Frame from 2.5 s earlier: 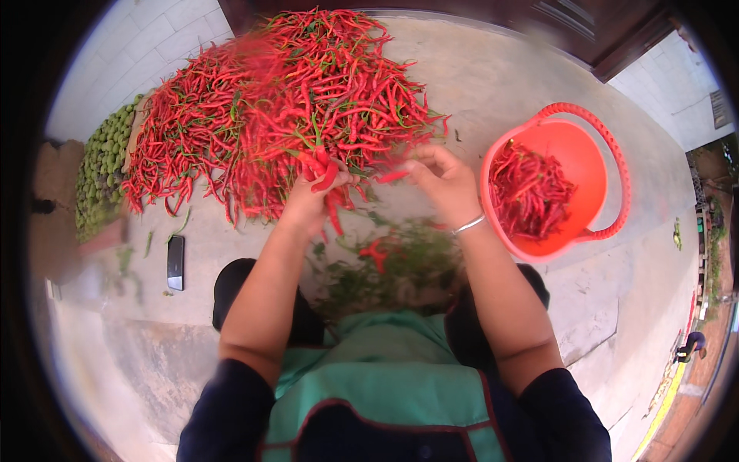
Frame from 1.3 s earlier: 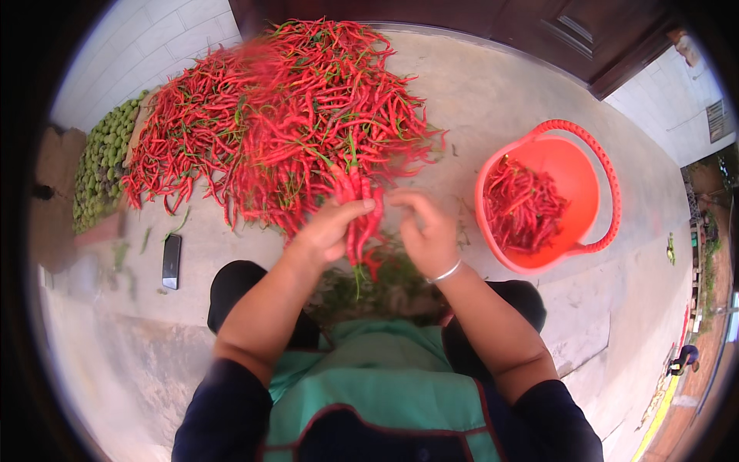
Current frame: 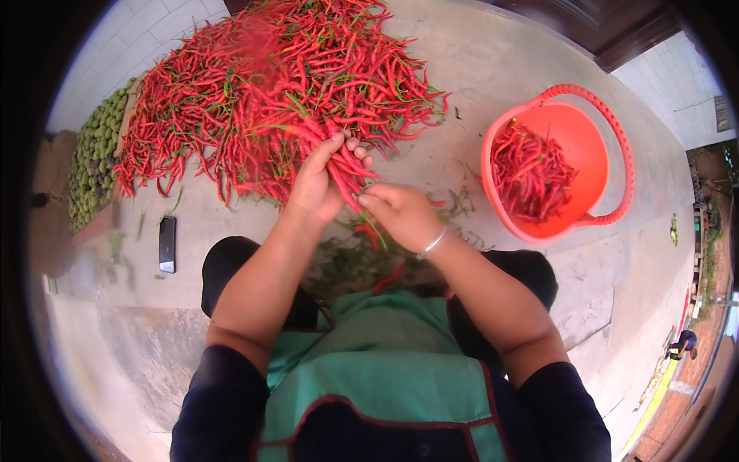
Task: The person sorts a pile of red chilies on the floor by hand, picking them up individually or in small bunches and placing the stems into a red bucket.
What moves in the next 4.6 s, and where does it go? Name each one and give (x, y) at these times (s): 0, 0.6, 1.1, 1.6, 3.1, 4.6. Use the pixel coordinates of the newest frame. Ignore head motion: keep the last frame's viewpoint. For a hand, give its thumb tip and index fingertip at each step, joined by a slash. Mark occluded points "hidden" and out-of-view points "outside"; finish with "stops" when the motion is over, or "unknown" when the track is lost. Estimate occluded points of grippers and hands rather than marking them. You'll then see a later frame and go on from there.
bunch of red chilies: (338, 162) (336, 164) (315, 151) (318, 176) (319, 184) (361, 189)
left hand: (339, 137)/(346, 133) (334, 132)/(343, 140) (316, 124)/(322, 129) (333, 161)/(336, 162) (338, 190)/(337, 180) (379, 198)/(386, 181)
right hand: (363, 202)/(366, 206) (353, 214)/(368, 209) (404, 218)/(406, 212) (387, 250)/(385, 246) (376, 219)/(375, 213) (400, 166)/(391, 172)

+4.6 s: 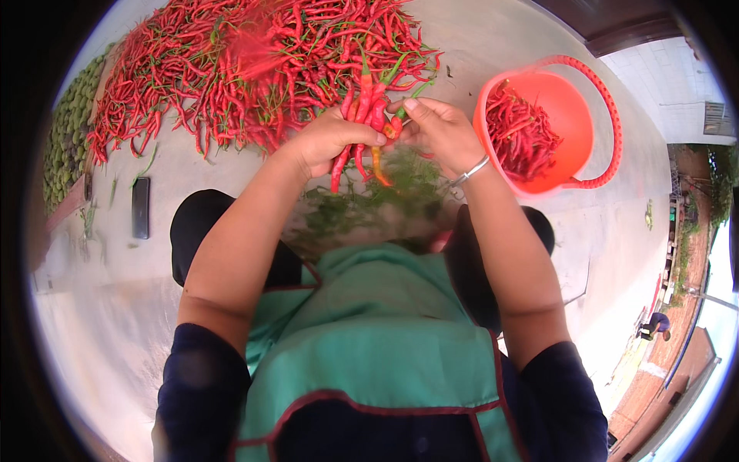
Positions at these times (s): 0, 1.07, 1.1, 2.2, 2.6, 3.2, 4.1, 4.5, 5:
bunch of red chilies: (363, 125) (335, 107) (341, 107) (379, 135) (390, 146) (383, 162) hidden hidden hidden
single red chili: hidden hidden hidden hidden hidden hidden hidden (345, 107) (368, 165)
left hand: (383, 134)/(388, 119) (352, 101)/(363, 100) (356, 103)/(366, 101) (381, 148)/(392, 125) (393, 166)/(403, 150) (398, 175)/(401, 166) (350, 106)/(346, 96) (346, 91)/(343, 90) (379, 140)/(383, 135)
right hand: (406, 103)/(393, 111) (419, 129)/(416, 125) (435, 125)/(432, 120) (426, 122)/(416, 124) (414, 121)/(414, 111) (426, 120)/(432, 110) (434, 139)/(430, 133) (397, 132)/(398, 126) (380, 117)/(389, 118)

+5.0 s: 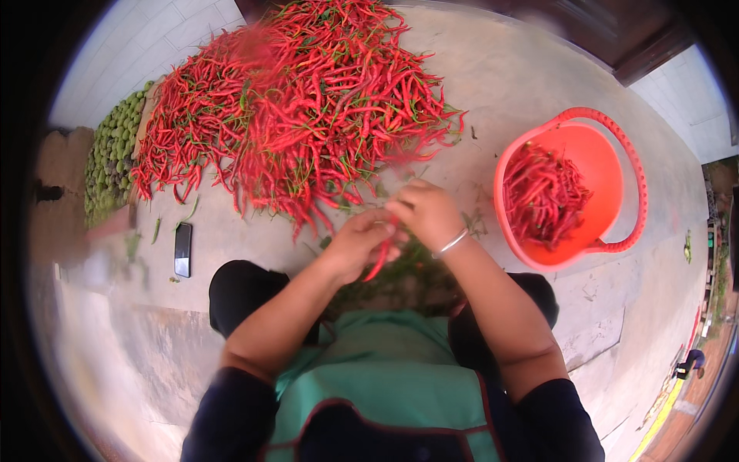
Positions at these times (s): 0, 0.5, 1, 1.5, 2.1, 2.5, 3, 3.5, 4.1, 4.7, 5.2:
single red chili: (382, 249) (510, 165) hidden hidden hidden hidden hidden hidden hidden hidden hidden
bunch of red chilies: hidden hidden hidden hidden (292, 190) (288, 175) (338, 180) (350, 178) (381, 206) (359, 185) (377, 210)
left hand: (392, 226)/(397, 219) (481, 155)/(486, 151) (286, 182)/(318, 159) (290, 192)/(289, 167) (313, 200)/(288, 210) (293, 155)/(300, 161) (333, 196)/(365, 160) (348, 215)/(376, 174) (373, 244)/(401, 219) (362, 188)/(383, 168) (387, 222)/(392, 214)
right hand: (393, 203)/(403, 202) (428, 258)/(429, 246) (419, 247)/(420, 235) (425, 253)/(427, 242) (430, 251)/(428, 245) (404, 247)/(403, 232) (388, 185)/(387, 164) (422, 178)/(421, 159) (484, 123)/(458, 135) (383, 225)/(368, 184) (417, 172)/(412, 170)

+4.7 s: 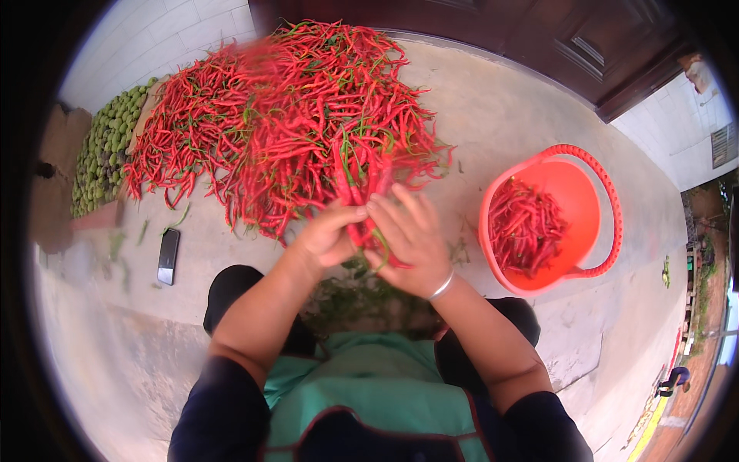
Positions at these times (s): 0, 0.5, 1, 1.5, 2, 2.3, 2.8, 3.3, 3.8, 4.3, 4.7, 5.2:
bunch of red chilies: (361, 206) (375, 230) (379, 228) (375, 227) (382, 232) (387, 222) (390, 224) (387, 225) (379, 222) (357, 204) (361, 219) (333, 189)
left hand: (364, 209)/(383, 192) (385, 242)/(389, 236) (390, 252)/(393, 234) (392, 236)/(395, 227) (395, 243)/(397, 235) (391, 246)/(386, 230) (394, 252)/(391, 231) (375, 247)/(374, 223) (374, 244)/(375, 225) (369, 201)/(378, 199) (366, 199)/(374, 207) (355, 185)/(360, 183)
right hand: (381, 245)/(373, 204) (415, 198)/(409, 196) (401, 220)/(398, 210) (406, 209)/(404, 207) (407, 205)/(415, 201) (400, 215)/(402, 214) (417, 198)/(415, 196) (438, 188)/(432, 197) (425, 213)/(422, 221) (380, 238)/(389, 236) (386, 231)/(386, 242) (395, 219)/(406, 220)

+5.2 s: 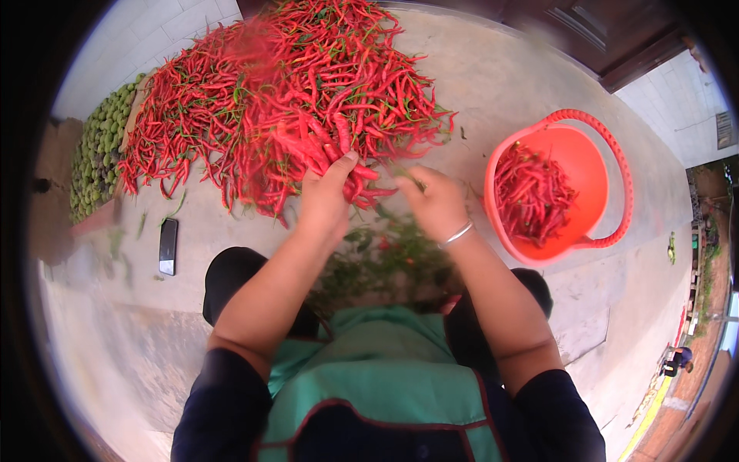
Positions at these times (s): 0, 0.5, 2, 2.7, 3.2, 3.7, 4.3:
bunch of red chilies: hidden hidden hidden (306, 51) (290, 119) (321, 142) (360, 155)
left hand: (352, 153)/(357, 151) (352, 153)/(363, 154) (324, 159)/(353, 140) (330, 66)/(330, 66) (305, 116)/(312, 119) (324, 125)/(329, 129) (368, 164)/(374, 158)
right hand: (397, 188)/(408, 188) (381, 200)/(387, 189) (412, 239)/(416, 233) (380, 178)/(395, 135) (369, 180)/(381, 164) (380, 145)/(375, 143) (376, 140)/(377, 136)

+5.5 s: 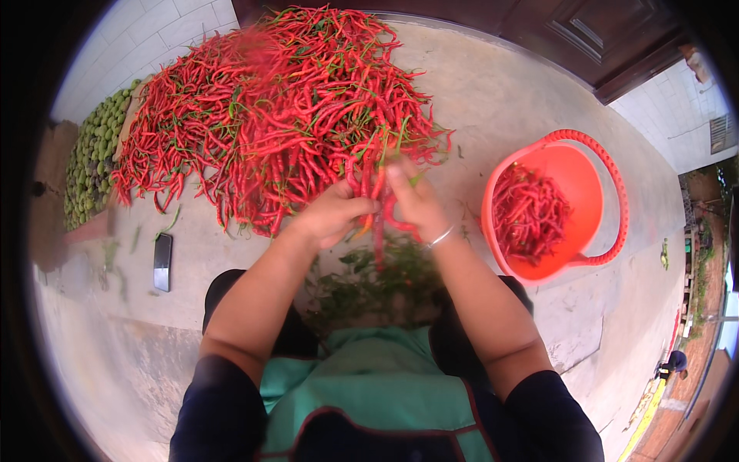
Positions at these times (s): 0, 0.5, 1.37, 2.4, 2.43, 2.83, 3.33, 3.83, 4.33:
bunch of red chilies: (369, 202) (363, 212) (365, 214) (366, 218) (365, 219) (369, 219) (346, 188) (349, 186) (353, 199)
left hand: (380, 201)/(388, 182) (382, 204)/(386, 188) (381, 222)/(384, 207) (387, 218)/(387, 213) (387, 220)/(387, 214) (378, 220)/(382, 204) (351, 164)/(358, 163) (356, 167)/(363, 164) (342, 160)/(370, 161)
right hand: (388, 171)/(380, 158) (388, 185)/(388, 178) (396, 197)/(393, 184) (385, 202)/(388, 196) (384, 202)/(387, 197) (386, 219)/(389, 215) (393, 215)/(398, 203) (373, 219)/(380, 219) (397, 208)/(394, 203)

